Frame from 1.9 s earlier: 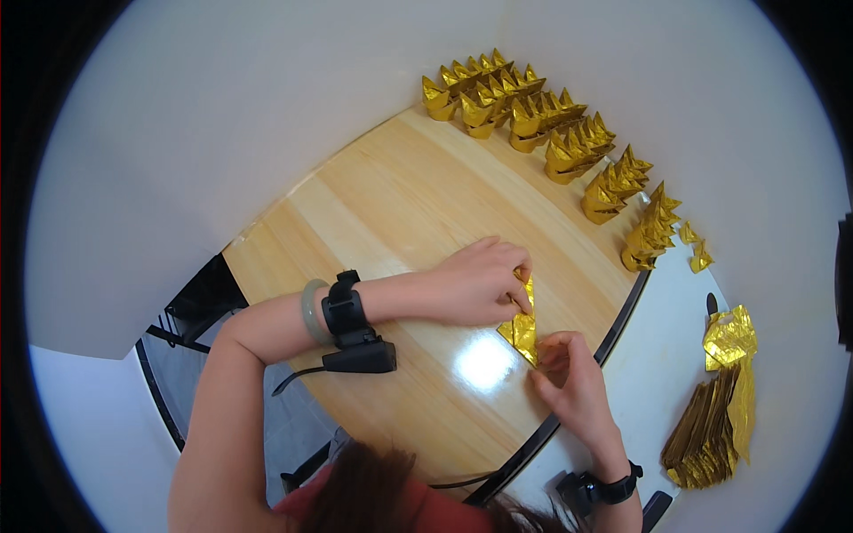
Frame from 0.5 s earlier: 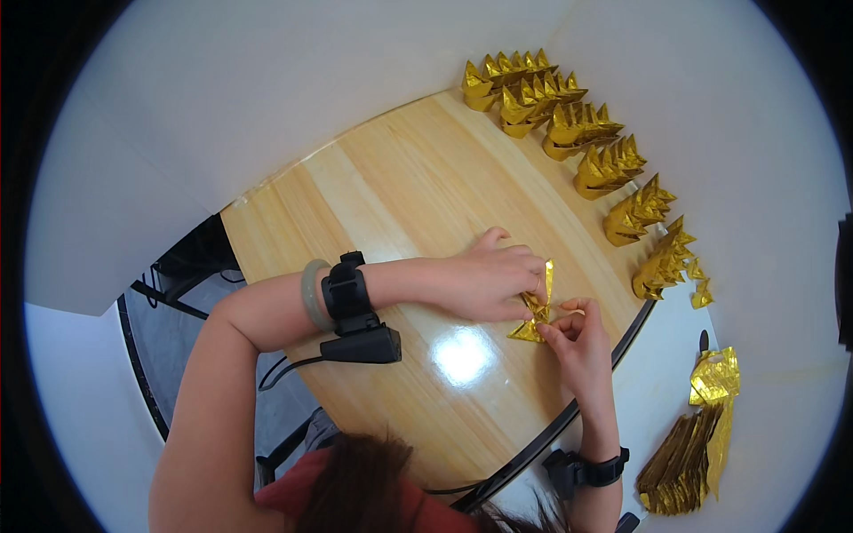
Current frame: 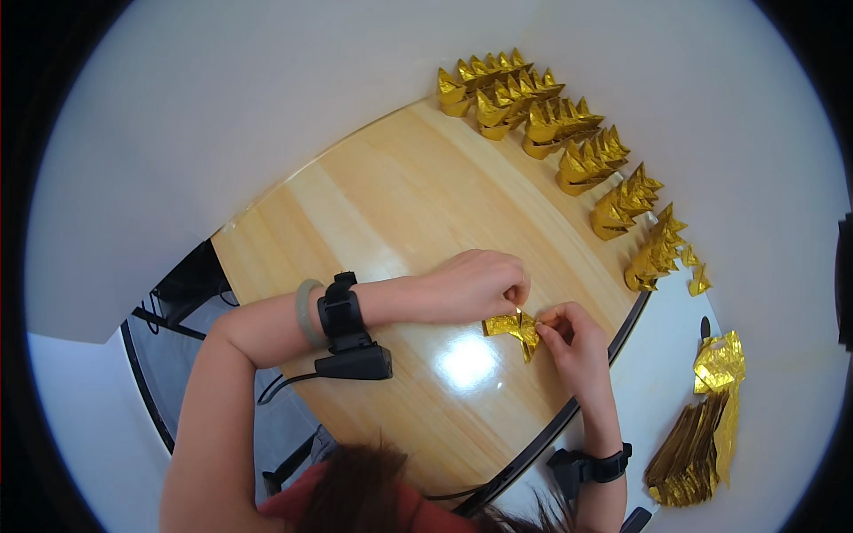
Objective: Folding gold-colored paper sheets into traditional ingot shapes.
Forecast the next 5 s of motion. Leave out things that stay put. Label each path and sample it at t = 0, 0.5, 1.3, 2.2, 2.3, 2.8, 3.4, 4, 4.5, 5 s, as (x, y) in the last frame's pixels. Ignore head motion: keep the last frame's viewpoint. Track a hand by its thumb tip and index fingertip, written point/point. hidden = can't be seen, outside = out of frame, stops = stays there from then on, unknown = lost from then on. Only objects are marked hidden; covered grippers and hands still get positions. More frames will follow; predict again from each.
gold paper ingot: (516, 329) (510, 329) (513, 327) (523, 323) (521, 322) (519, 321) (499, 341) (505, 332) (519, 332) (526, 333)
left hand: (512, 313)/(516, 302) (511, 312)/(506, 304) (509, 306)/(510, 300) (502, 315)/(511, 303) (504, 311)/(511, 301) (509, 317)/(517, 309) (510, 327)/(517, 312) (490, 314)/(503, 319) (479, 329)/(499, 319) (501, 329)/(515, 325)
right hand: (540, 329)/(547, 325) (525, 328)/(538, 319) (523, 359)/(547, 315) (540, 334)/(547, 320) (543, 334)/(549, 323) (528, 335)/(545, 321) (520, 334)/(547, 303) (531, 351)/(522, 335) (560, 373)/(540, 351) (559, 349)/(572, 333)

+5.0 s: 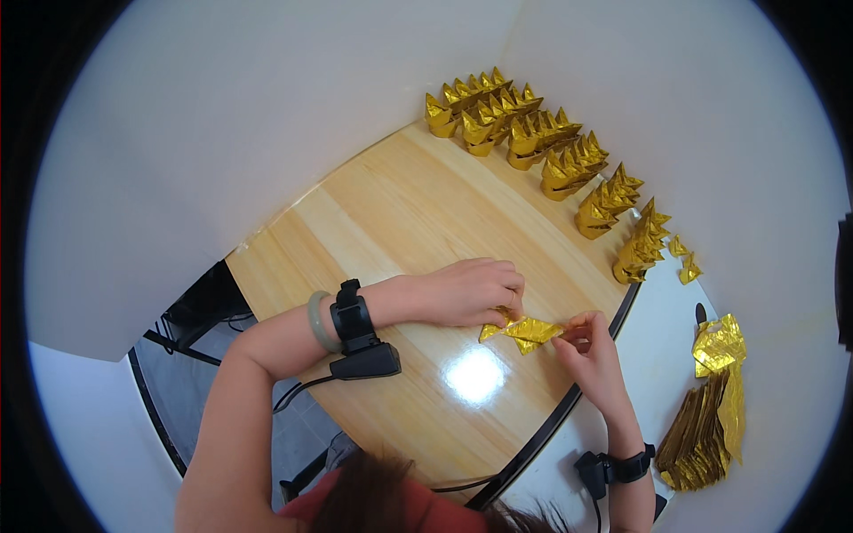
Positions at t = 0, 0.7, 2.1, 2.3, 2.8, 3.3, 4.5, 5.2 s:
gold paper ingot: (525, 332) (523, 342) (501, 319) (509, 319) (509, 327) (514, 323) (526, 311) (539, 297)
left hand: (501, 329)/(514, 324) (509, 338)/(524, 328) (506, 304)/(495, 296) (505, 305)/(496, 297) (503, 318)/(503, 305) (494, 320)/(497, 307) (521, 315)/(517, 308) (522, 298)/(543, 282)
right hand: (558, 345)/(569, 329) (543, 352)/(533, 334) (490, 386)/(524, 323) (497, 408)/(531, 334) (526, 336)/(526, 315) (544, 338)/(539, 322) (541, 307)/(544, 305) (546, 302)/(539, 311)

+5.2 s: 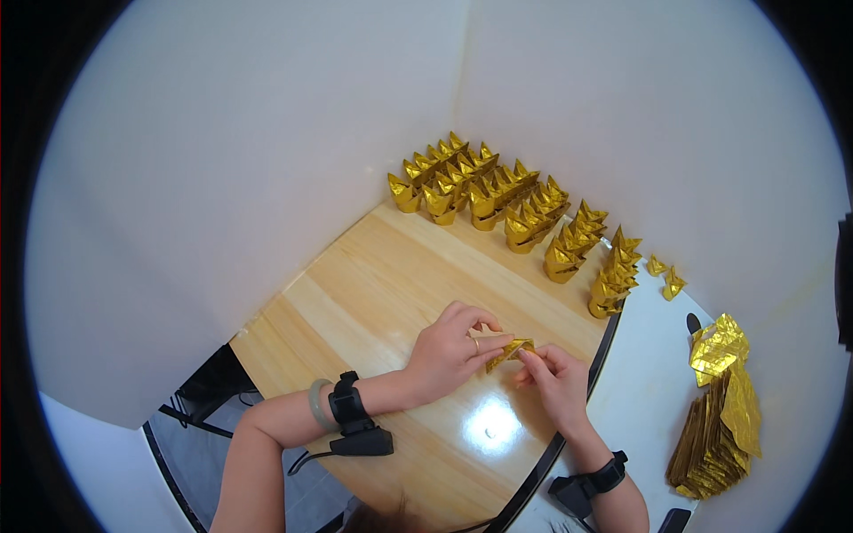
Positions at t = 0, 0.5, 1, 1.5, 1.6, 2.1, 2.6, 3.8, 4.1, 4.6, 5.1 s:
left hand: (497, 353)/(512, 335) (495, 350)/(506, 338) (504, 355)/(504, 347) (501, 347)/(504, 340) (504, 349)/(506, 342) (498, 338)/(512, 336) (497, 339)/(506, 333) (512, 346)/(519, 333) (502, 342)/(507, 327) (502, 331)/(500, 320) (495, 345)/(504, 324)
right hand: (522, 353)/(518, 361) (522, 353)/(524, 354) (522, 357)/(526, 355) (533, 348)/(513, 346) (531, 349)/(513, 348) (540, 349)/(518, 347) (538, 355)/(528, 335) (529, 352)/(521, 335) (528, 352)/(520, 328) (517, 367)/(523, 342) (538, 354)/(517, 333)

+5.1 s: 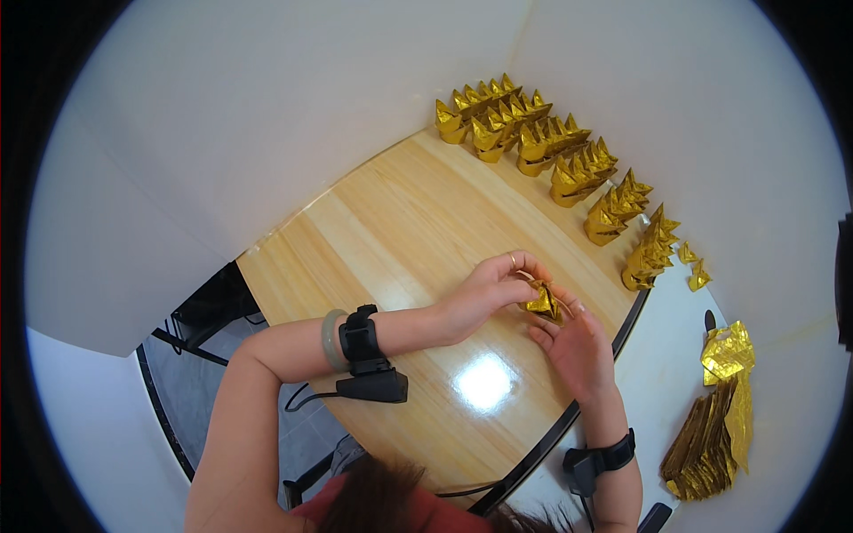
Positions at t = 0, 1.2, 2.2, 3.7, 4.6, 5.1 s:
gold paper ingot: (542, 301) (554, 303) (557, 315) (534, 327) stops
left hand: (531, 294)/(542, 274) (549, 298)/(561, 288) (557, 316)/(559, 306) (513, 326)/(523, 322) (516, 338)/(521, 328) (516, 338)/(522, 324)
right hand: (573, 311)/(553, 285) (579, 317)/(564, 280) (580, 320)/(570, 294) (547, 343)/(554, 337) (552, 351)/(557, 338) (553, 347)/(558, 337)

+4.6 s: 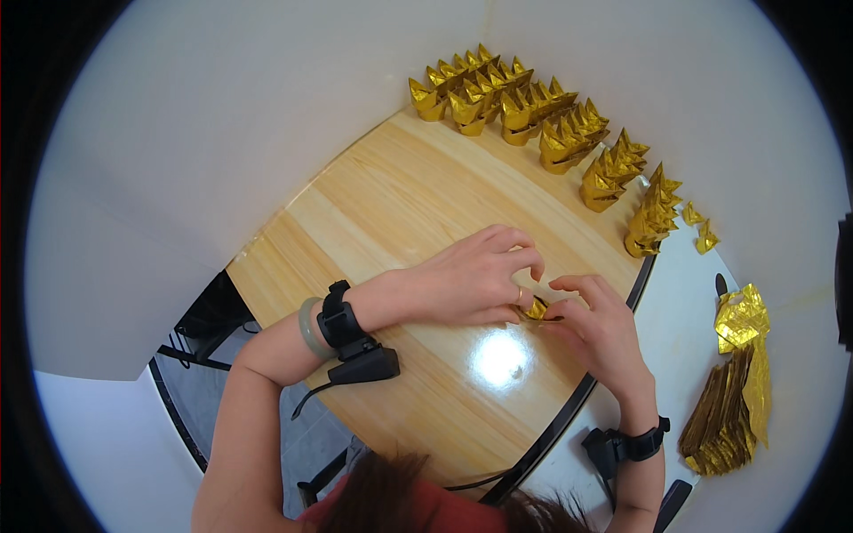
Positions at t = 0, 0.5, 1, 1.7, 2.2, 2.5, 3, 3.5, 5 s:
gold paper ingot: (534, 308) (533, 307) (535, 307) (530, 307) (533, 307) (548, 278) (556, 240) (497, 145) (505, 139)
left hand: (514, 318)/(519, 308) (515, 318)/(519, 303) (513, 319)/(519, 304) (508, 317)/(519, 304) (512, 314)/(522, 302) (520, 291)/(532, 274) (526, 247)/(534, 250) (537, 262)/(546, 266) (516, 264)/(526, 262)
right hand: (555, 329)/(558, 315) (556, 325)/(560, 314) (558, 324)/(560, 313) (545, 330)/(550, 313) (556, 323)/(557, 311) (563, 310)/(566, 300) (578, 260)/(581, 253) (527, 153)/(527, 149) (727, 385)/(764, 365)

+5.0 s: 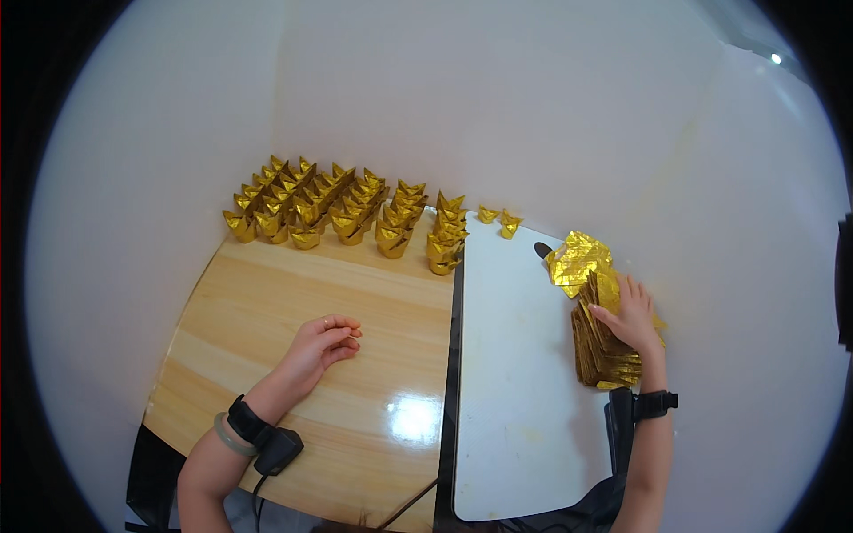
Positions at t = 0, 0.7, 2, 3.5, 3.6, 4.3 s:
gold paper sheet: hidden (586, 297) (389, 352) (362, 337) (363, 337) (354, 352)
stack of gold paper sheets: (610, 336) (605, 329) (559, 314) stops
left hand: (347, 330)/(355, 326) (343, 334)/(351, 331) (352, 364)/(360, 353) (367, 405)/(386, 364) (367, 405)/(385, 364) (362, 388)/(370, 363)
right hand: (589, 315)/(615, 278) (546, 337)/(561, 312) (407, 320)/(419, 286) (393, 394)/(384, 331) (394, 397)/(384, 333) (412, 373)/(397, 350)

